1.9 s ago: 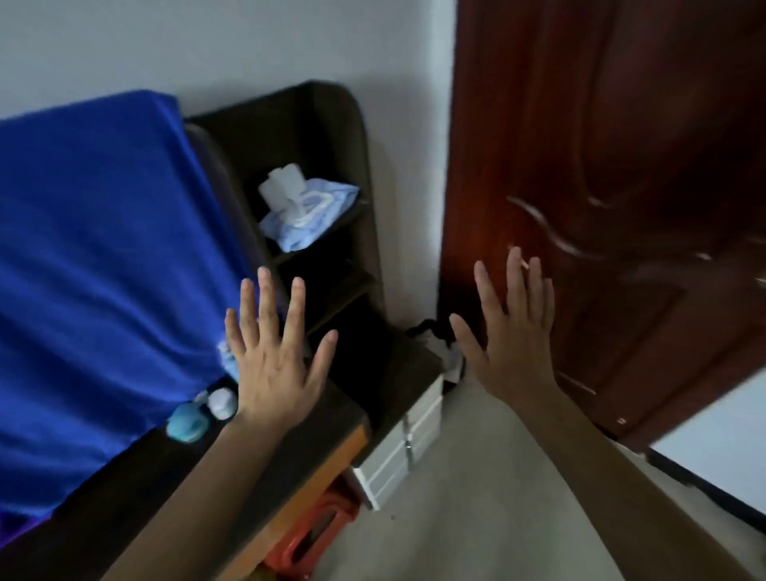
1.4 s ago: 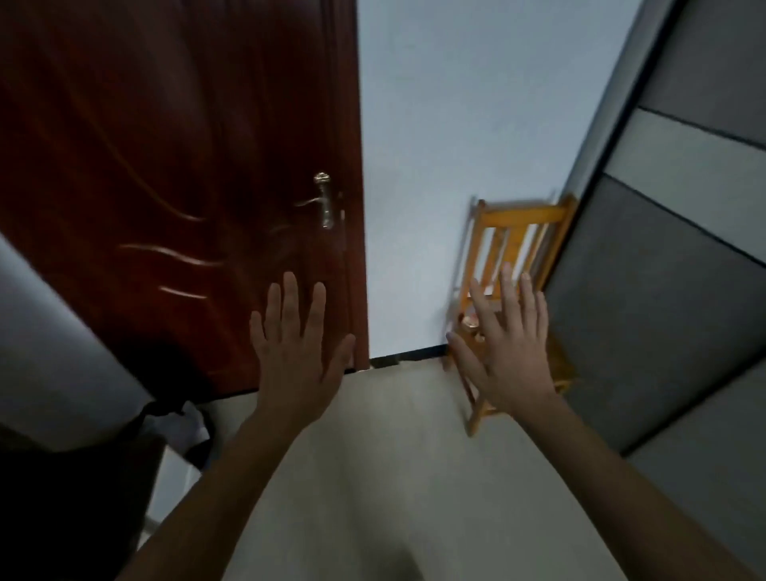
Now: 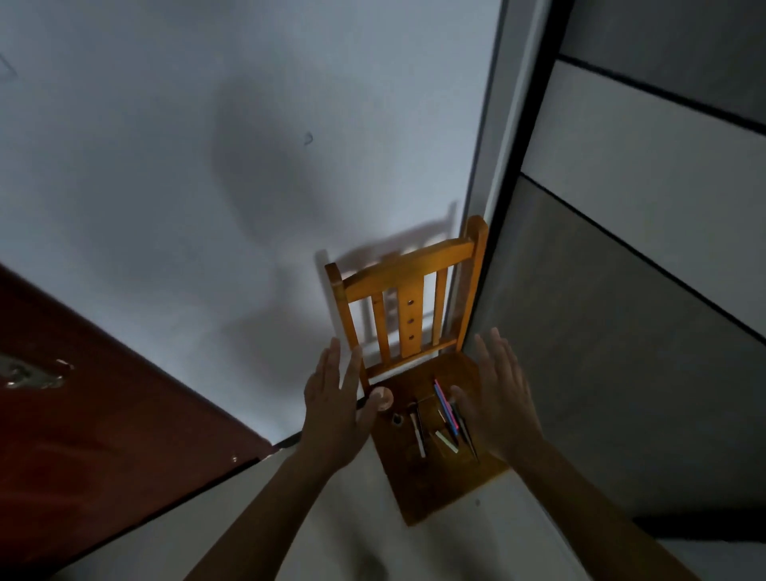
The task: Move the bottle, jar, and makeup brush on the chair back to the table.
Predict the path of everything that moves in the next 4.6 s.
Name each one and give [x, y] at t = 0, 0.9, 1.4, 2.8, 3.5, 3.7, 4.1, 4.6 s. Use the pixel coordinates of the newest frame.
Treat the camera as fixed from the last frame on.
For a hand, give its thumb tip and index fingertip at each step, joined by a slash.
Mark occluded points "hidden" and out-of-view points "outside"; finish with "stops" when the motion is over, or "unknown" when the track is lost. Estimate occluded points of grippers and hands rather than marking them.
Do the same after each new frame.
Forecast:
small square glass bottle: [397, 420] [398, 417] [423, 416] hidden hidden hidden hidden hidden
left hand: [380, 390]/[355, 343] [386, 411]/[382, 386] [394, 414]/[384, 395] unknown
right hand: [450, 385]/[477, 335] [396, 430]/[400, 411] [416, 423]/[420, 414] unknown

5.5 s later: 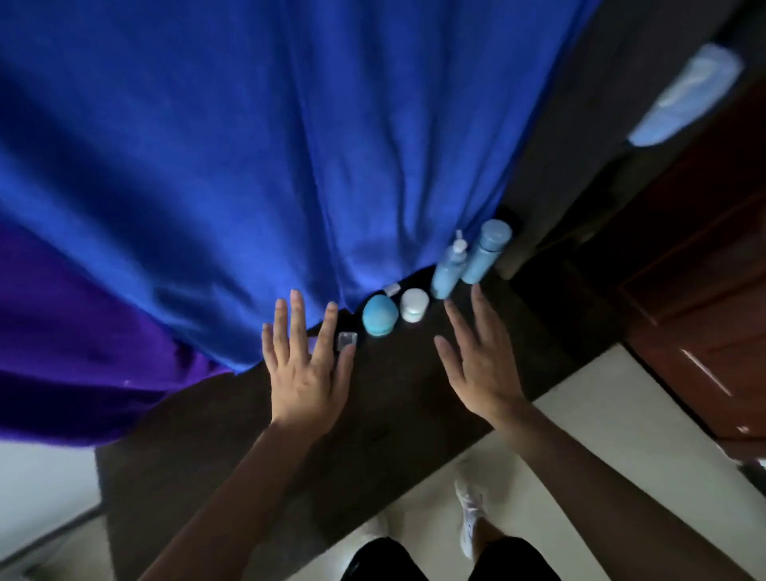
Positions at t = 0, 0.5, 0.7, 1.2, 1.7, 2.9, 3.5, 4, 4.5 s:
left hand: [346, 344]/[330, 305] outside outside unknown
right hand: [439, 335]/[450, 299] outside outside unknown

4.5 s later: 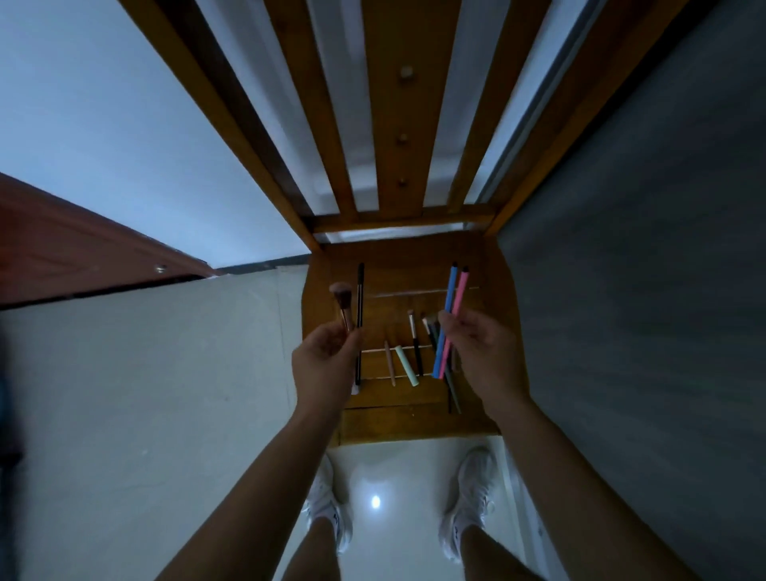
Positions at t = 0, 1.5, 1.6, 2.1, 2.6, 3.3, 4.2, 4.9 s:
white-handled makeup brush and thin black brush: [353, 329] hidden hidden hidden hidden outside hidden hidden
blue and pink pens: [450, 322] hidden hidden hidden hidden outside outside hidden

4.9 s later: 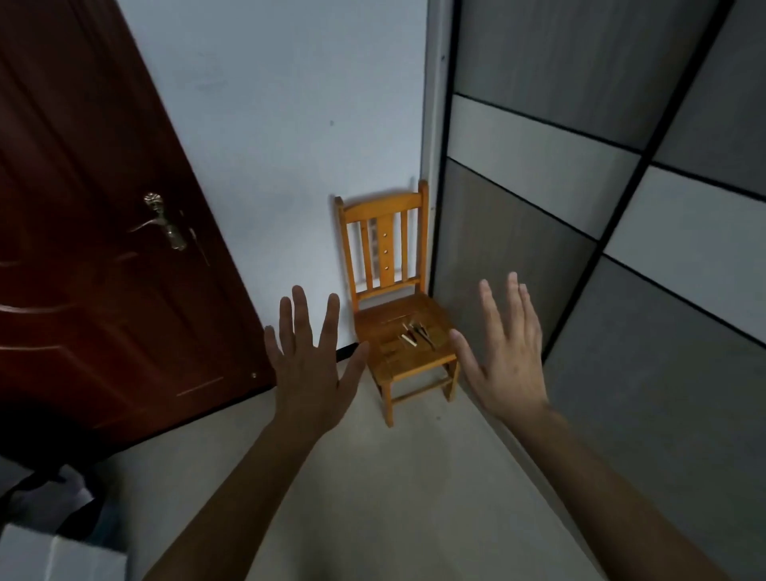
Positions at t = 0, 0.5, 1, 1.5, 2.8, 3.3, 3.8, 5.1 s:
pale green tube and thin brown stick: [408, 340] [408, 340] [408, 340] [408, 340] [399, 338] [398, 331] [335, 245] hidden
long green brush and black brush: [425, 337] [425, 337] [425, 337] [425, 337] [419, 334] [425, 326] [373, 237] outside
left hand: [363, 345]/[330, 298] [382, 231]/[362, 209] [395, 218]/[378, 207] [401, 260]/[385, 257] [400, 341]/[396, 342] [398, 333]/[395, 336] [336, 254]/[331, 252] unknown
right hand: [457, 331]/[486, 283] [435, 222]/[453, 195] [430, 207]/[439, 193] [424, 248]/[425, 242] [417, 336]/[421, 339] [421, 327]/[425, 330] [366, 246]/[372, 245] outside

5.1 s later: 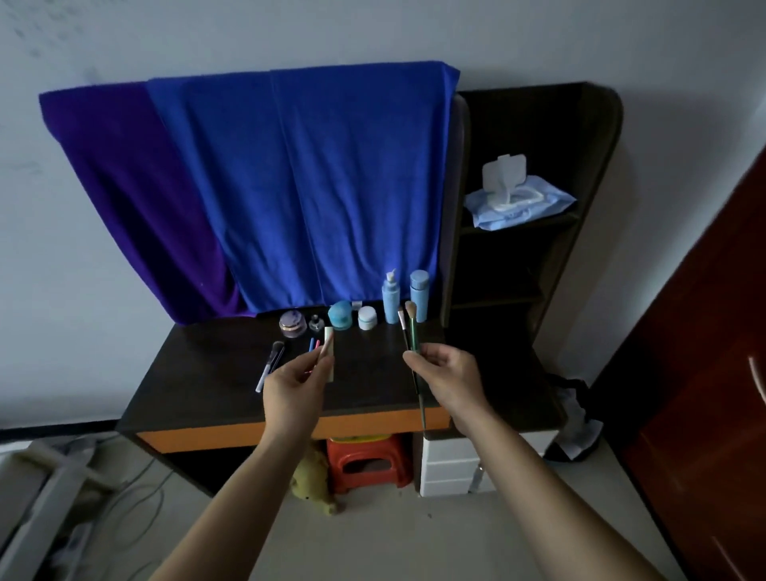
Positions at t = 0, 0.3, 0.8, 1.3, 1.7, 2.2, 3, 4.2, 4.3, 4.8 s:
pale green tube and thin brown stick: [328, 351] [315, 318] [339, 339] [345, 355] stops
long green brush and black brush: [414, 357] [376, 316] [378, 343] [375, 359] stops
left hand: [329, 354]/[331, 346] [315, 320]/[317, 314] [337, 335]/[340, 333] [340, 343]/[341, 354] [334, 308]/[329, 291] [394, 317]/[407, 285] unknown
right hand: [405, 355]/[409, 354] [368, 317]/[372, 314] [371, 342]/[375, 342] [379, 342]/[387, 349] [396, 310]/[410, 302] [473, 371]/[526, 358] unknown

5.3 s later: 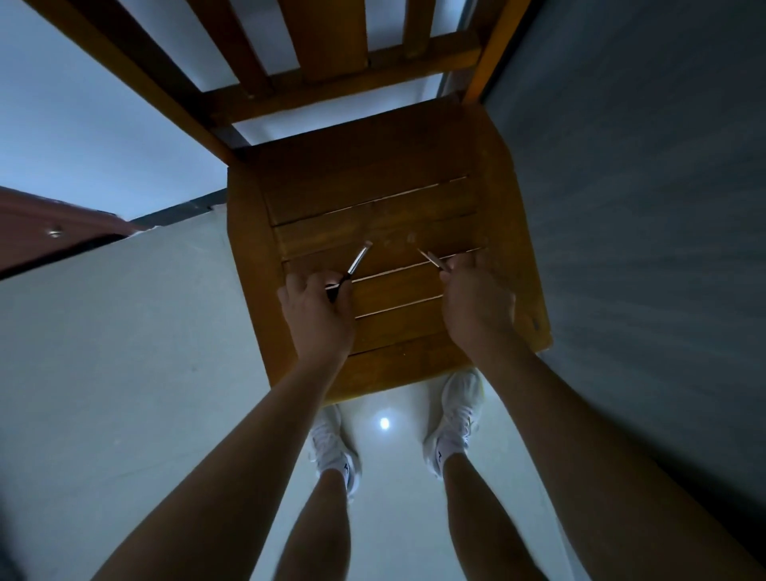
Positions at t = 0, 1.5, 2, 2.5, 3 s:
small black brush with silver ferrule: [348, 272] hidden hidden hidden outside
thin brush and pinkish pencil: [438, 264] hidden hidden hidden outside

